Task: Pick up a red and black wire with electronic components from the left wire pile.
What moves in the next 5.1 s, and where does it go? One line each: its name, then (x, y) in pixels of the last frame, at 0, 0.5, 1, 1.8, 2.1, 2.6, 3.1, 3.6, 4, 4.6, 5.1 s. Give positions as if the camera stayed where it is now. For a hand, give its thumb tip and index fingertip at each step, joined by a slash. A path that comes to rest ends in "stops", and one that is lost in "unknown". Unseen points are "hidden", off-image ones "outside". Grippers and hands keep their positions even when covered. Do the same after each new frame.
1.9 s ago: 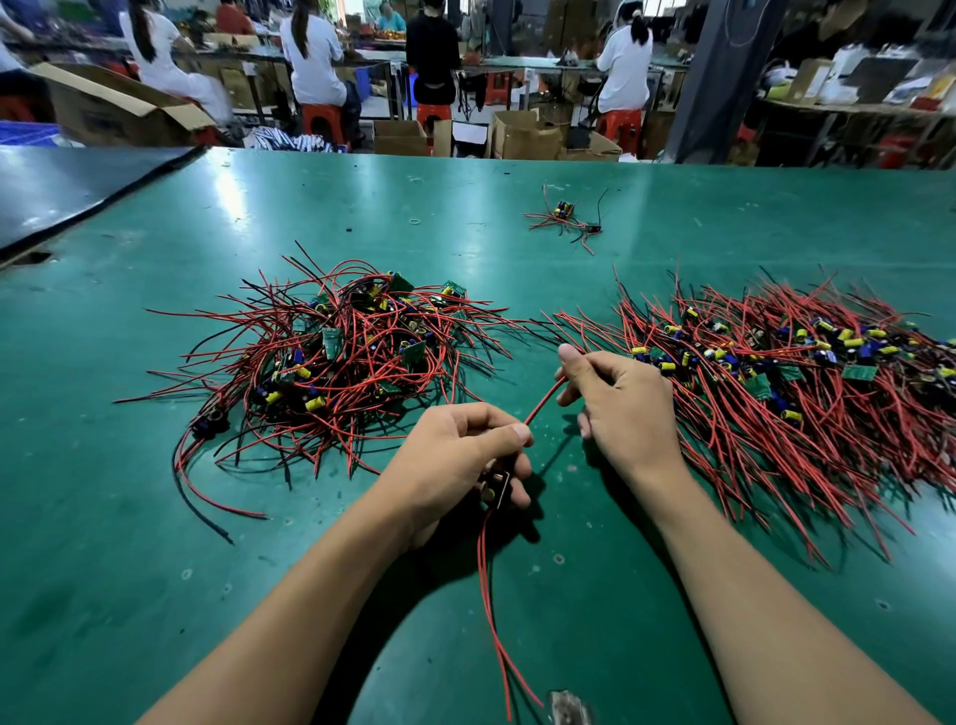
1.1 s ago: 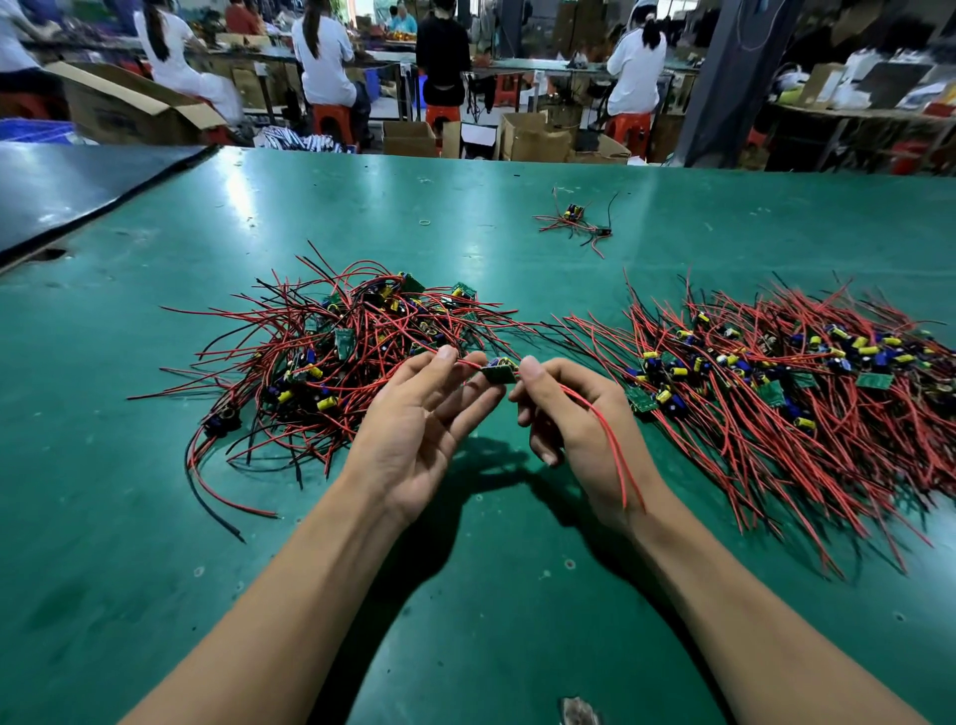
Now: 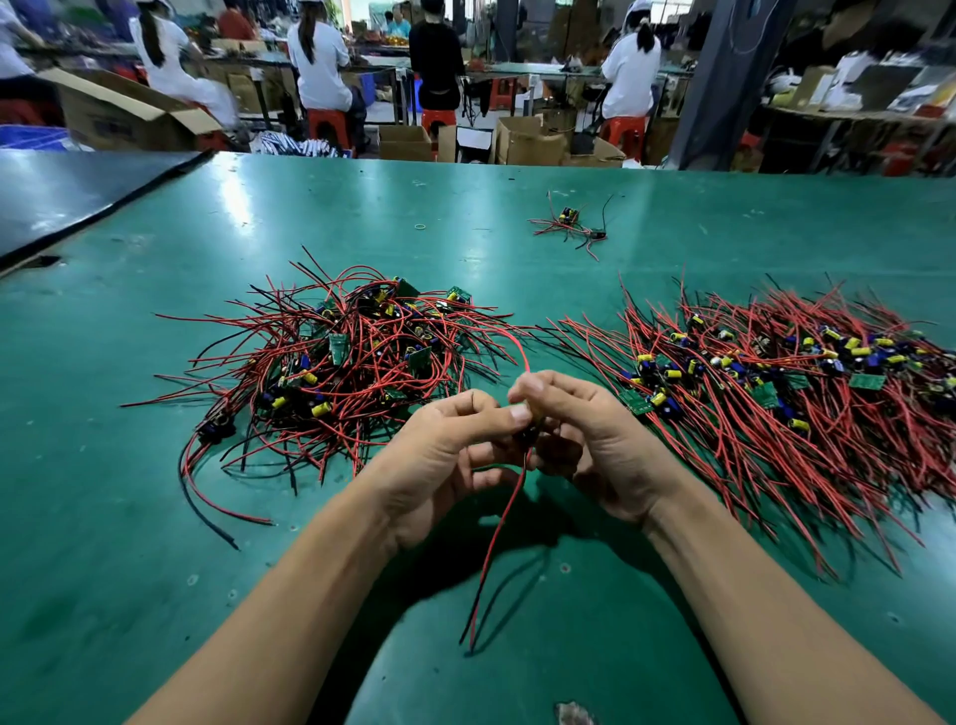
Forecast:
small circuit board with red and black wires: (527, 433) (531, 440) (514, 464) (512, 468) (509, 460) (519, 470) (508, 478) (499, 475) (495, 472) (505, 441) (519, 420)
left hand: (531, 419)/(503, 421) (538, 435)/(498, 433) (523, 440)/(528, 446) (529, 432)/(532, 439) (519, 418)/(524, 428) (539, 436)/(541, 441) (535, 442)/(540, 447) (534, 436)/(536, 444) (533, 435)/(536, 443) (462, 359)/(516, 397) (459, 357)/(504, 370)
right hand: (522, 384)/(512, 400) (528, 378)/(549, 386) (512, 398)/(520, 404) (526, 375)/(517, 409) (509, 385)/(502, 417) (537, 365)/(551, 375) (547, 356)/(572, 392) (552, 360)/(541, 385) (591, 335)/(572, 388) (607, 324)/(554, 369) (499, 410)/(516, 362)

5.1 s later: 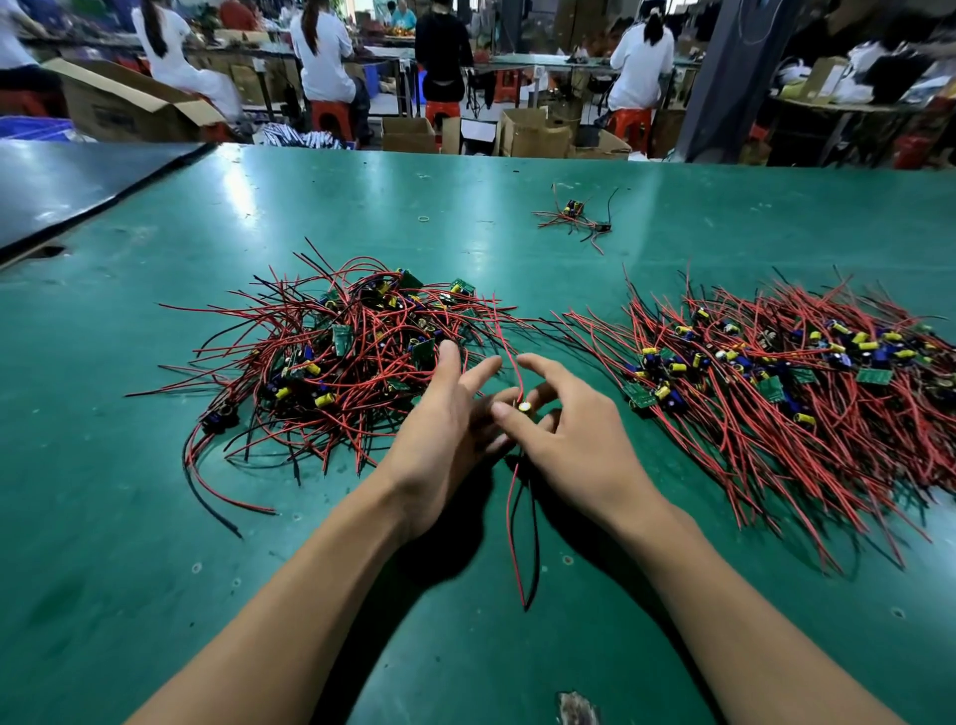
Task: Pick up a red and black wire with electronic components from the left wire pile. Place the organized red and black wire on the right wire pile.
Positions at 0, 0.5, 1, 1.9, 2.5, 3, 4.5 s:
small circuit board with red and black wires: hidden hidden hidden hidden (459, 353) (489, 405) (490, 415)
left hand: (462, 347)/(506, 361) (460, 393)/(446, 372) (472, 394)/(472, 361) (476, 385)/(480, 374) (503, 381)/(513, 400) (510, 416)/(505, 384) (502, 415)/(503, 397)
right hand: (501, 402)/(519, 354) (551, 382)/(555, 362) (557, 397)/(557, 395) (558, 398)/(566, 378) (523, 383)/(519, 364) (559, 374)/(527, 386) (505, 419)/(503, 411)

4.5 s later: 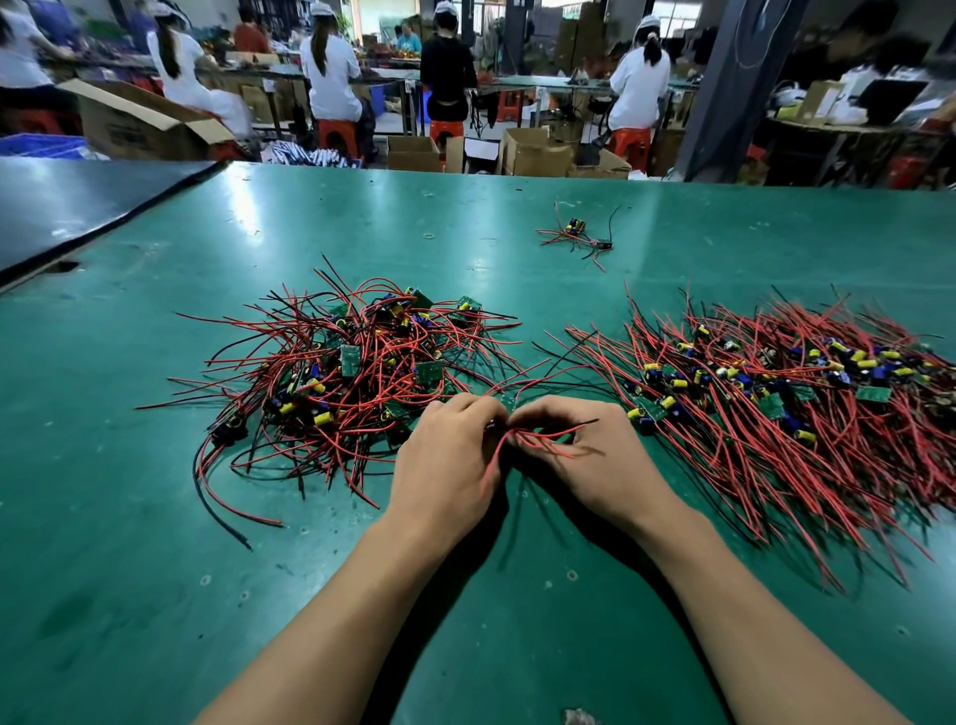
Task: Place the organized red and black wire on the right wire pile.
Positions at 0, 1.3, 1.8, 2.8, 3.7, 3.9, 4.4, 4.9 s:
small circuit board with red and black wires: (494, 431) (536, 422) (532, 429) (517, 474) (506, 447) (501, 404) (491, 371) (505, 375)
left hand: (507, 431)/(508, 413) (534, 400)/(538, 412) (517, 425)/(543, 426) (531, 448)/(531, 452) (517, 409)/(526, 420) (495, 382)/(511, 374) (487, 371)/(488, 346) (499, 387)/(494, 349)
right hand: (510, 435)/(508, 427) (545, 392)/(535, 402) (521, 399)/(510, 403) (531, 401)/(532, 412) (592, 352)/(575, 382) (532, 413)/(530, 411) (539, 360)/(519, 404) (557, 359)/(530, 377)

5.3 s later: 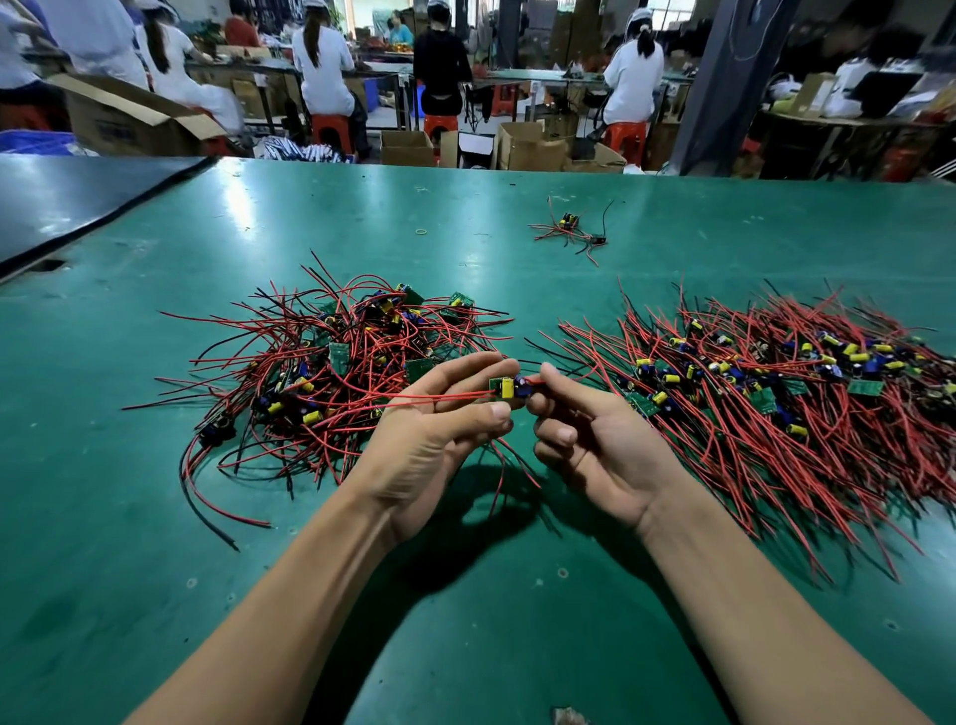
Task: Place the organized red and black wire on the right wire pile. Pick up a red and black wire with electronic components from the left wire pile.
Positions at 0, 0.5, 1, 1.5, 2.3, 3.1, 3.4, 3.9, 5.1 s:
small circuit board with red and black wires: (509, 389) (528, 443) (520, 456) (513, 471) (498, 478) (503, 487) (518, 464) (514, 426) hidden
left hand: (505, 417)/(502, 361) (521, 416)/(511, 420) (521, 438)/(536, 435) (522, 442)/(520, 454) (524, 433)/(529, 456) (537, 444)/(537, 466) (511, 395)/(526, 431) (457, 353)/(513, 390) (476, 419)/(483, 419)
right hand: (542, 365)/(529, 384) (526, 382)/(522, 418) (520, 390)/(487, 402) (531, 401)/(515, 408) (515, 413)/(509, 425) (581, 365)/(578, 376) (594, 338)/(554, 374) (541, 361)/(521, 379) (568, 398)/(570, 370)

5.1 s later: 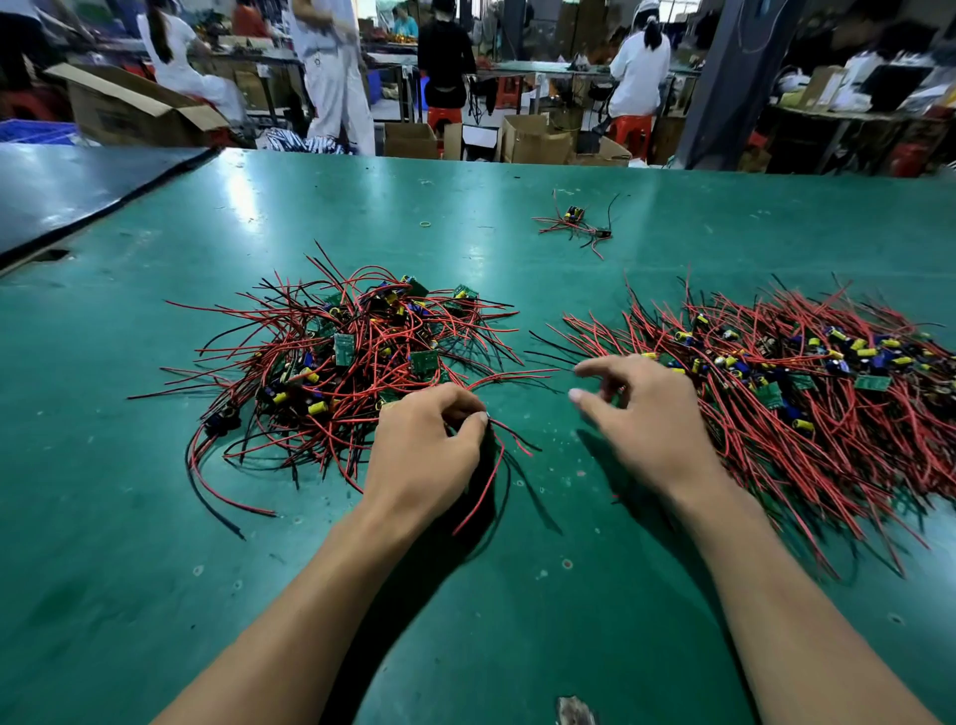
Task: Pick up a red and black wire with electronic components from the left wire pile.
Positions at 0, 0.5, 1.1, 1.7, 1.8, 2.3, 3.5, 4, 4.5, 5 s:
small circuit board with red and black wires: (475, 426) (489, 423) (539, 384) (642, 340) (660, 360) (554, 429) (529, 435) (513, 444) (516, 455) (506, 462)
small circuit board with red and black wires: hidden hidden (507, 397) (480, 408) (476, 410) (477, 399) stops
left hand: (480, 410)/(487, 411) (471, 372)/(494, 382) (498, 410)/(499, 360) (455, 426)/(487, 392) (448, 423)/(489, 387) (539, 420)/(520, 418) (530, 428)/(532, 431) (523, 421)/(529, 430) (534, 433)/(542, 437) (530, 430)/(534, 445)
right hand: (572, 391)/(574, 363) (505, 417)/(499, 403) (554, 354)/(534, 377) (656, 312)/(638, 336) (656, 316)/(648, 341) (530, 369)/(525, 417) (530, 398)/(521, 396) (522, 410)/(517, 403) (550, 362)/(573, 379) (509, 389)/(512, 413)

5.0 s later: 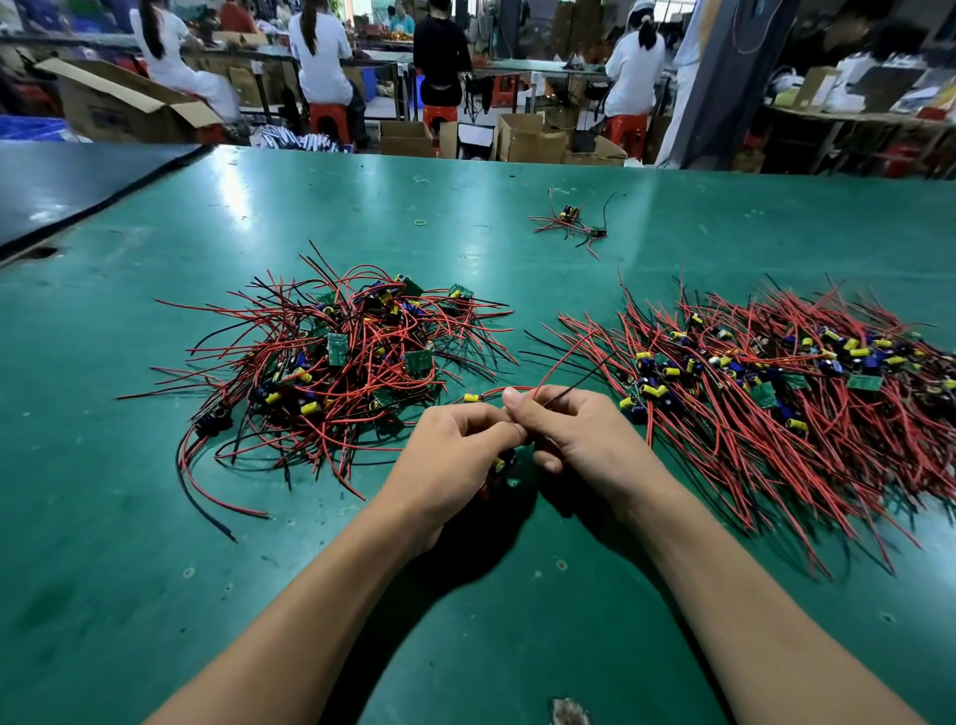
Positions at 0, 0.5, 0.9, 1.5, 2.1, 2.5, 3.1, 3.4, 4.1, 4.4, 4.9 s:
small circuit board with red and black wires: (500, 462) (493, 455) (509, 503) (488, 484) (491, 499) (497, 468) (510, 360) (564, 352) (521, 445) (513, 450) (520, 471)
left hand: (525, 429)/(529, 445) (520, 424)/(531, 431) (540, 431)/(549, 441) (526, 424)/(531, 436) (535, 432)/(537, 445) (499, 391)/(502, 397) (457, 350)/(461, 354) (524, 422)/(541, 396) (528, 423)/(537, 428) (516, 436)/(513, 443) (535, 459)/(532, 465)
right hand: (503, 389)/(506, 413) (575, 338)/(560, 368) (559, 346)/(550, 378) (527, 371)/(542, 395) (572, 353)/(571, 387) (549, 361)/(534, 388) (530, 354)/(539, 388) (570, 349)/(575, 377) (507, 409)/(512, 409) (505, 398)/(515, 410) (572, 352)/(573, 377)

